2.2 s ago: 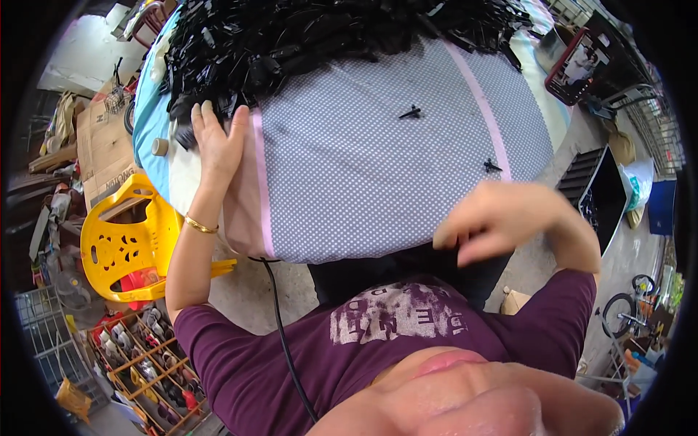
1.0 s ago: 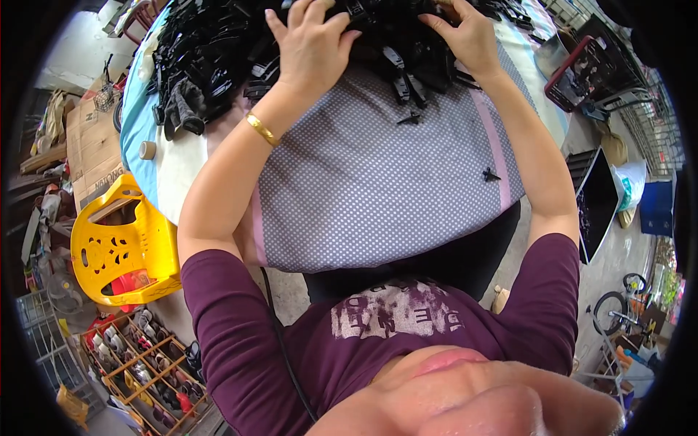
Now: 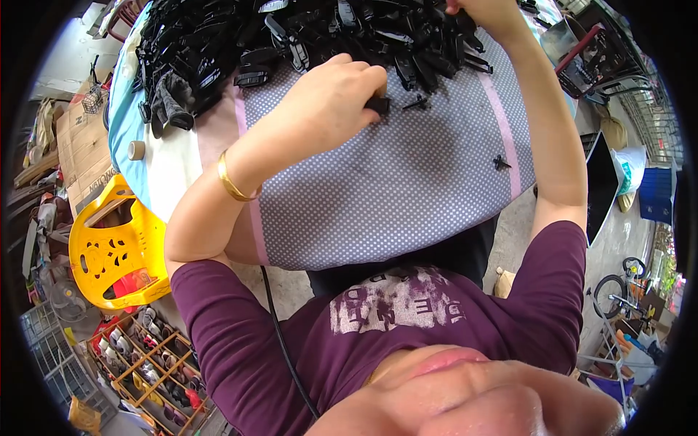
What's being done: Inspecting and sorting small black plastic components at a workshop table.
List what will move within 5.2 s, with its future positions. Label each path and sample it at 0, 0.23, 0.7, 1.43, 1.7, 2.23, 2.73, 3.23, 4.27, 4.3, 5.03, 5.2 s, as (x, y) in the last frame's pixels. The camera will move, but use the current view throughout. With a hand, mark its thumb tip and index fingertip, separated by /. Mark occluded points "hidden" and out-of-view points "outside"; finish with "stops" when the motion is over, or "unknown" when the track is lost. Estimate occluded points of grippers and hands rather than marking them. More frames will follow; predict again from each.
black plastic hair clip: (377, 106) (357, 63) (359, 51) (362, 44) (362, 39) (372, 51) (405, 161) stops
black plastic hair clip: hidden hidden hidden hidden hidden hidden hidden (380, 65) (372, 54) (373, 54) (392, 137) (392, 137)
black plastic hair clip: hidden hidden hidden hidden hidden hidden hidden hidden hidden hidden (419, 85) (404, 85)
left hand: (365, 109)/(362, 92) (370, 79)/(353, 56) (351, 45)/(347, 26) (349, 43)/(347, 16) (344, 36)/(348, 11) (348, 46)/(365, 21) (381, 92)/(408, 76) (382, 88)/(377, 63) (347, 44)/(359, 14) (349, 45)/(362, 15) (409, 89)/(420, 75) (397, 87)/(404, 70)
right hand: outside (382, 33)/(362, 23) (368, 46)/(362, 41) (372, 41)/(363, 34) (363, 49)/(366, 33) (359, 73)/(373, 48) (458, 62)/(459, 48) (417, 15)/outside (359, 83)/(363, 65) (360, 83)/(364, 65) (440, 38)/(444, 17) (433, 20)/(435, 6)

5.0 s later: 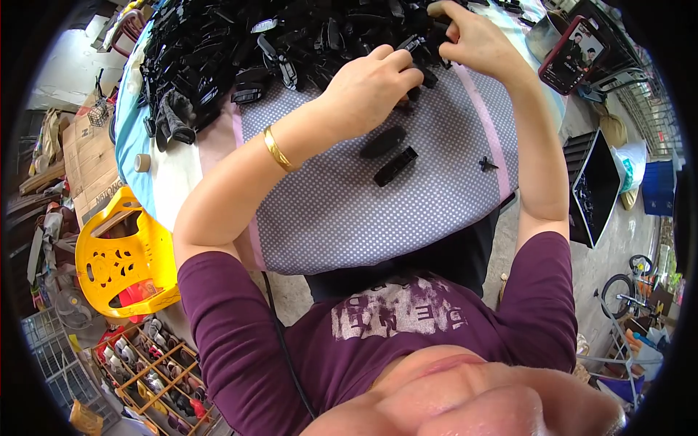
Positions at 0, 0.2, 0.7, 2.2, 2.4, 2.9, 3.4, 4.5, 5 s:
black plastic hair clip: (412, 92) (397, 93) (366, 56) (374, 43) (381, 49) (369, 38) (373, 52) (390, 137) (404, 125)
left hand: (403, 96)/(413, 82) (391, 95)/(397, 78) (376, 65)/(372, 34) (352, 37)/(364, 16) (359, 43)/(375, 25) (369, 53)/(376, 24) (397, 68)/(392, 47) (415, 152)/(403, 126) (400, 92)/(412, 75)
right hand: (432, 45)/(436, 24) (424, 27)/(426, 14) (413, 19)/(404, 7) (361, 76)/(360, 63) (362, 75)/(369, 60) (362, 70)/(350, 49) (370, 118)/outside (441, 22)/(447, 27) (429, 55)/(416, 39)

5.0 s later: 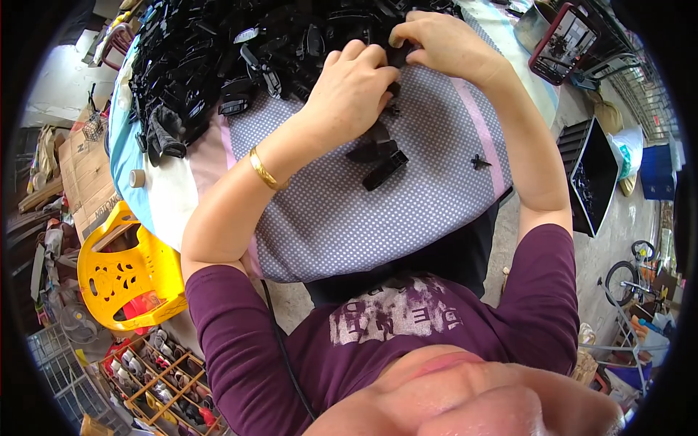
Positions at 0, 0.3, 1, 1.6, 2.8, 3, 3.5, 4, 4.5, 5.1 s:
black plastic hair clip: (392, 89) (354, 52) (346, 32) (355, 46) (351, 183) stops
black plastic hair clip: hidden hidden hidden hidden (344, 48) (349, 36) (349, 34) (352, 45) (390, 159) (390, 159)
left hand: (387, 94)/(398, 76) (372, 65)/(361, 41) (333, 38)/(325, 8) (338, 46)/(342, 2) (359, 53)/(365, 36) (340, 36)/(353, 25) (343, 43)/(340, 21) (339, 40)/(351, 21) (407, 124)/(412, 97) (390, 48)/(402, 31)
right hand: (414, 54)/(400, 38) (413, 61)/(408, 44) (359, 44)/(353, 22) (350, 69)/(347, 52) (383, 16)/outside (366, 34)/(359, 14) (359, 50)/(358, 22) (350, 67)/(348, 53) (453, 47)/(448, 33) (412, 28)/(413, 5)

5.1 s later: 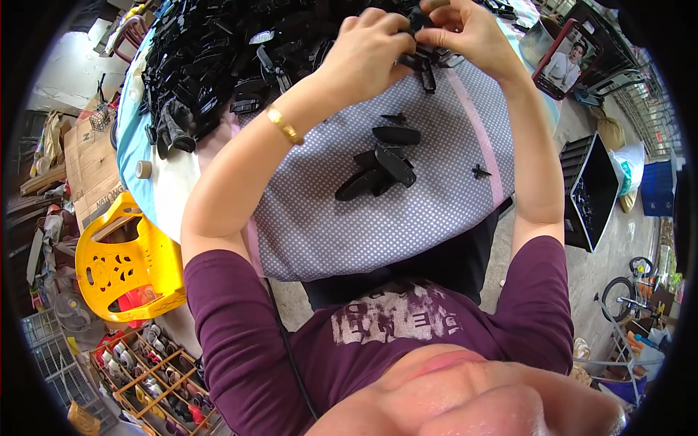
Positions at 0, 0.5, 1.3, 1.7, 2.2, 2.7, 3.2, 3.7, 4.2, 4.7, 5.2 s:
black plastic hair clip: (410, 59) (370, 45) (371, 46) (376, 48) (383, 143) stops
black plastic hair clip: hidden hidden hidden hidden hidden (368, 55) (364, 40) (367, 39) (365, 40) (376, 46) (374, 53)
left hand: (401, 58)/(413, 42) (375, 51)/(377, 39) (350, 37)/(363, 21) (374, 61)/(383, 39) (372, 77)/(361, 63) (366, 68)/(360, 49) (357, 34)/(355, 24) (363, 48)/(355, 28) (354, 46)/(347, 32) (364, 38)/(364, 21) (359, 43)/(371, 25)
right hand: (422, 40)/(424, 17) (401, 17)/(392, 18) (364, 68)/(364, 47) (396, 49)/(395, 44) (422, 64)/(412, 43) (404, 22)/(389, 23) (377, 51)/(370, 22) (371, 60)/(367, 32) (374, 61)/(370, 29) (369, 58)/(375, 30) (361, 80)/(365, 62)

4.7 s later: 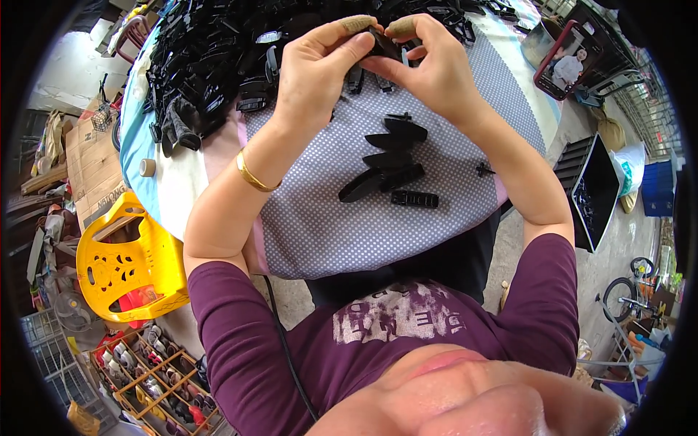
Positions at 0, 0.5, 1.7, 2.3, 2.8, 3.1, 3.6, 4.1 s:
black plastic hair clip: (384, 46) (381, 52) (407, 162) stops
black plastic hair clip: hidden hidden (363, 41) (370, 54) (378, 43) (376, 43) (379, 50) (414, 149)
left hand: (371, 38)/(371, 21) (366, 43)/(378, 25) (351, 46)/(366, 28) (358, 55)/(374, 35) (374, 50)/(374, 28) (371, 43)/(370, 29) (362, 39)/(371, 23) (424, 116)/(413, 101)
right hand: (375, 58)/(381, 31) (367, 80)/(371, 62) (402, 26)/(388, 16) (384, 44)/(377, 34) (397, 36)/(384, 30) (380, 47)/(382, 36) (367, 74)/(363, 49) (424, 58)/(408, 47)

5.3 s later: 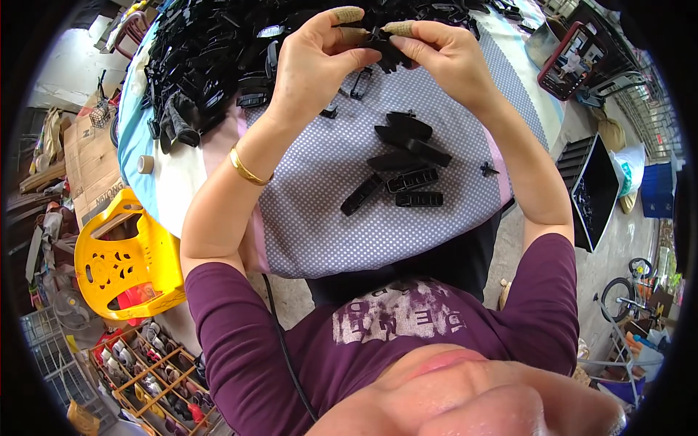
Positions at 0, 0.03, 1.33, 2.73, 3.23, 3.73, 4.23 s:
black plastic hair clip: (384, 47) (384, 48) (367, 35) (365, 47) (364, 43) (372, 53) (375, 58)
left hand: (367, 52)/(357, 14) (367, 52)/(358, 14) (335, 23)/outside (347, 39)/(361, 31) (349, 43)/(347, 21) (360, 41)/(358, 18) (366, 47)/(376, 28)
right hand: (394, 43)/(382, 30) (394, 42)/(383, 29) (388, 54)/(375, 40) (379, 53)/(375, 33) (375, 60)/(376, 37) (369, 69)/(376, 44) (364, 81)/(361, 59)

